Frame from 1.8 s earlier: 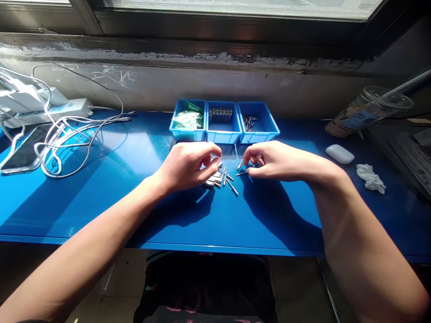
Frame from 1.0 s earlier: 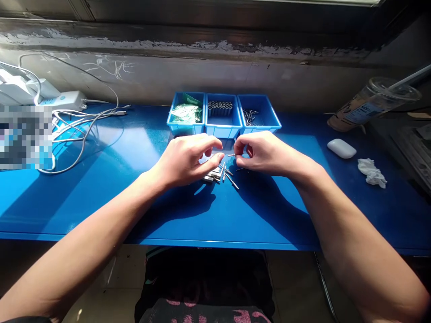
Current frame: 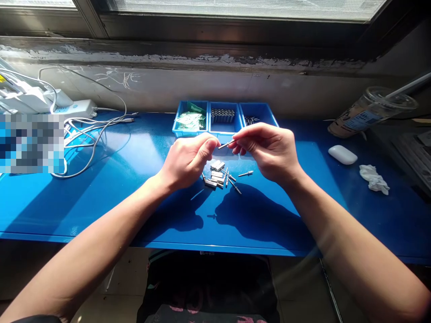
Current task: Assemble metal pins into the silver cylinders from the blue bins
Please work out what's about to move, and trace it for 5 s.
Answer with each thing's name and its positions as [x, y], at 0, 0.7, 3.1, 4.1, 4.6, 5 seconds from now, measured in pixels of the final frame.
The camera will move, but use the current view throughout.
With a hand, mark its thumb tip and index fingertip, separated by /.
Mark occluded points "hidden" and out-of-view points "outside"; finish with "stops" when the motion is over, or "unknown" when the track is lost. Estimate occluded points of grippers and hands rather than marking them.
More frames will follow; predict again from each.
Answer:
thin metal pin: [226, 144] [262, 122] hidden hidden hidden hidden
thin metal pin: [246, 174] [246, 174] [244, 172] [278, 120] [266, 120] [262, 122]
left hand: [217, 141]/[218, 152] [218, 150]/[217, 153] [192, 249]/[192, 255] [218, 157]/[223, 158] [207, 294]/[214, 283] [194, 250]/[201, 250]
right hand: [234, 139]/[230, 139] [274, 112]/[276, 123] [247, 178]/[248, 178] [281, 110]/[281, 119] [269, 119]/[267, 123] [268, 121]/[261, 126]

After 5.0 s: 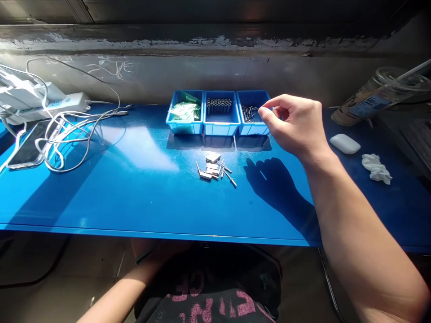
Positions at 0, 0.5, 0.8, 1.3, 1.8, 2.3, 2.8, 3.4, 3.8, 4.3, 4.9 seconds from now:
thin metal pin: [228, 170] [228, 170] [228, 170] [226, 168] [225, 167] [227, 160] [230, 154] [253, 161] [248, 153] [245, 141] [218, 138]
left hand: [193, 241]/[200, 240] [189, 241]/[185, 236] outside [203, 139]/[208, 139] [190, 166]/[196, 163] [200, 159]/[200, 157] [202, 158]/[205, 154] [207, 156]/[211, 152] [209, 158]/[213, 154] [212, 158]/[215, 154] [211, 145]/[207, 150]
right hand: [263, 110]/[257, 115] [258, 117]/[254, 119] [222, 156]/[223, 146] [215, 161]/[216, 158] [224, 173]/[230, 173] [235, 163]/[239, 163] [244, 156]/[234, 151] [250, 155]/[241, 144] [252, 158]/[239, 149] [242, 136]/[237, 131] [224, 138]/[222, 133]

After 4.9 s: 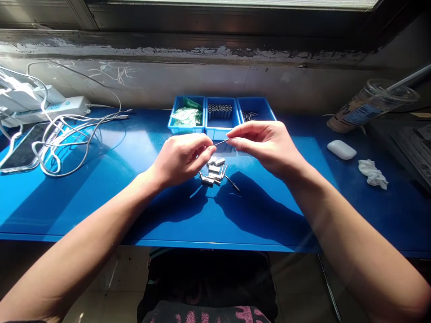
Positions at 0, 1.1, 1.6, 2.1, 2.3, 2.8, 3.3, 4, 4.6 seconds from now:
thin metal pin: [221, 142] [222, 131] [256, 118] [252, 125] hidden hidden hidden hidden hidden
left hand: [214, 149]/[210, 154] [215, 152]/[212, 159] [215, 155]/[213, 159] [215, 156]/[214, 158] [214, 157]/[214, 157] [208, 167]/[211, 163] [210, 171]/[210, 164] [208, 167]/[209, 164] [207, 166]/[208, 163]
right hand: [227, 142]/[225, 137] [234, 139]/[220, 136] [261, 115]/[254, 113] [256, 123]/[249, 122] [254, 125]/[247, 124] [250, 125]/[244, 125] [218, 173]/[212, 163] [228, 166]/[216, 158] [227, 167]/[226, 168]

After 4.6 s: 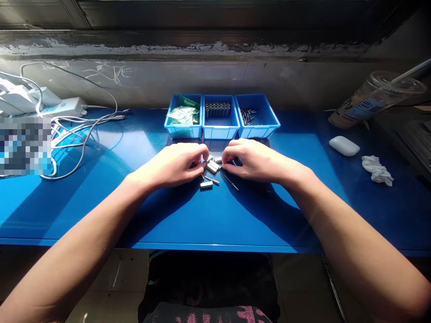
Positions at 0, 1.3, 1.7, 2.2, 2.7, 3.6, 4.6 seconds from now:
thin metal pin: hidden hidden hidden [225, 151] [225, 144] [230, 141] [260, 114]
right hand: [225, 167]/[224, 168] [231, 173]/[234, 172] [230, 165]/[231, 165] [234, 153]/[228, 152] [236, 144]/[218, 147] [230, 139]/[223, 133] [253, 113]/[255, 117]

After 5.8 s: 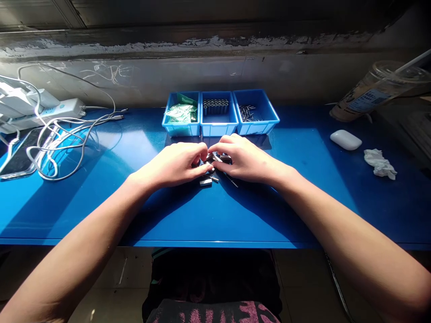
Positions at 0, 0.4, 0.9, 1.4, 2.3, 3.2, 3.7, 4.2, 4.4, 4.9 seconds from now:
silver cylinder: hidden [211, 156] [209, 154] [210, 151] [210, 147] [209, 148] [211, 147] [237, 103] [218, 106] [211, 108]
left hand: [213, 166]/[202, 163] [212, 166]/[201, 163] [213, 159]/[206, 155] [208, 157]/[205, 158] [205, 153]/[204, 154] [208, 155]/[204, 158] [209, 153]/[207, 152] [210, 155]/[209, 154] stops
right hand: [214, 161]/[207, 154] [217, 157]/[207, 152] [210, 148]/[208, 147] [209, 155]/[213, 147] [209, 155]/[205, 143] [207, 148]/[218, 159] [209, 146]/[219, 151] [237, 108]/[231, 104] [225, 111]/[215, 109] [217, 109]/[211, 112]

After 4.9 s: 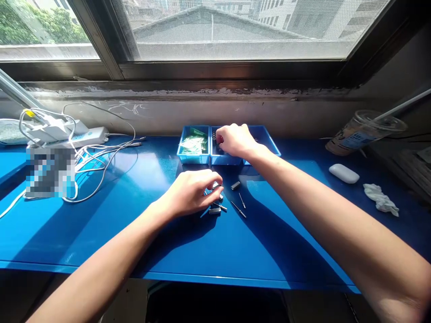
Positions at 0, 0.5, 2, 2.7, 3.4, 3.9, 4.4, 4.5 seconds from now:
long metal pin: [238, 209] [238, 209] hidden [255, 147] [256, 149] hidden hidden hidden
left hand: [221, 189]/[221, 186] [219, 186]/[220, 184] [216, 183]/[216, 181] [216, 182]/[217, 181] [216, 185]/[216, 184] [212, 191]/[210, 189] stops
right hand: [224, 142]/[219, 144] [223, 138]/[218, 140] [245, 206]/[248, 209] [264, 147]/[264, 144] [258, 147]/[258, 151] [219, 207]/[215, 194] [221, 201]/[218, 195] [223, 200]/[222, 193]

